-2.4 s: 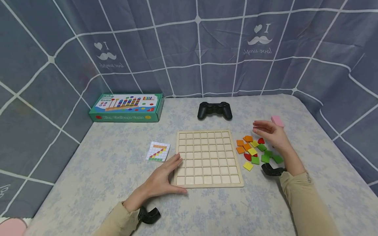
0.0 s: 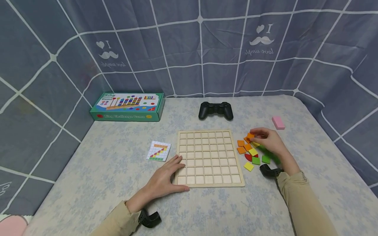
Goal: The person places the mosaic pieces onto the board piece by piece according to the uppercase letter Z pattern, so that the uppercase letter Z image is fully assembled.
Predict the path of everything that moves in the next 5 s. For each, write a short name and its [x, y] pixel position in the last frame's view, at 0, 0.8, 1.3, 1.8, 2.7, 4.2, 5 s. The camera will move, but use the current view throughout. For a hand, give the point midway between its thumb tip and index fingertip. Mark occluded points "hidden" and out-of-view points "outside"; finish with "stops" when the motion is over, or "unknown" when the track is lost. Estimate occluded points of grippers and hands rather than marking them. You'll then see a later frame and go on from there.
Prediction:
orange square mosaic tile: [250, 136] [208, 127] [192, 137] [190, 141] stops
right hand: [249, 135] [207, 125] [189, 135] [187, 139] [203, 128] [250, 130] [249, 134]

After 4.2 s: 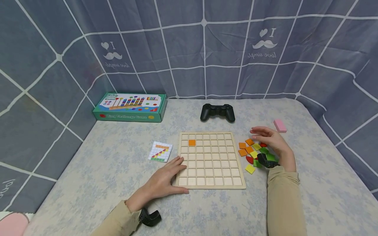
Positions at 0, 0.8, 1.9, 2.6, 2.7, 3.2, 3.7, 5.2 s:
orange square mosaic tile: [249, 142] [249, 142] [249, 142] [249, 142] [249, 142] [249, 140] [250, 140] [203, 134]
right hand: [251, 133] [250, 136] [249, 140] [248, 141] [248, 141] [248, 140] [248, 139] [203, 131]

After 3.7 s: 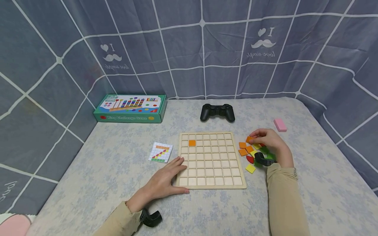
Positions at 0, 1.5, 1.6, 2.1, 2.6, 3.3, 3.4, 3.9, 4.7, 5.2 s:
orange square mosaic tile: [250, 139] [203, 134] [201, 137] [199, 141] stops
right hand: [248, 138] [203, 131] [201, 134] [198, 138] [198, 138] [209, 129] [214, 126] [235, 128] [248, 141] [247, 145]

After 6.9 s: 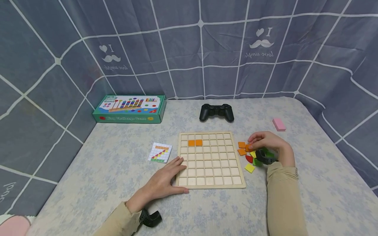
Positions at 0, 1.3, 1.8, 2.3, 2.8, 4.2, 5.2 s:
orange square mosaic tile: [249, 147] [212, 132] [205, 141] stops
right hand: [247, 145] [213, 128] [205, 137] [205, 138] [206, 137] [243, 137] [242, 142]

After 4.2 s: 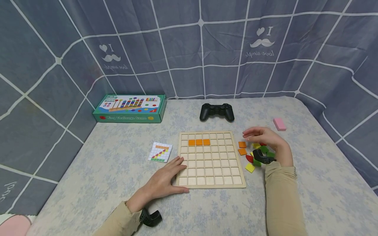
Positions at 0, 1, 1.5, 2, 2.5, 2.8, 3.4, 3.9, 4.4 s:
orange square mosaic tile: [242, 144] [242, 144] [242, 145] [242, 144] [244, 144] [243, 144] [234, 131] [218, 133] [215, 140]
right hand: [244, 137] [242, 142] [242, 143] [241, 144] [242, 143] [241, 142] [234, 129] [218, 129] [213, 136]

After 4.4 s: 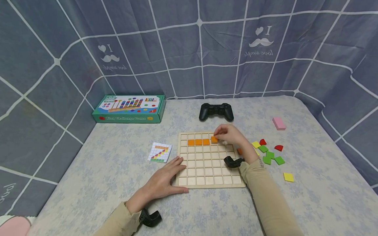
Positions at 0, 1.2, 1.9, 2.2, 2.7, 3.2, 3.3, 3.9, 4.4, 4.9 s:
right hand: [213, 136] [235, 131] [245, 139] [244, 143] [242, 145] [242, 146] [241, 146] [240, 147] stops

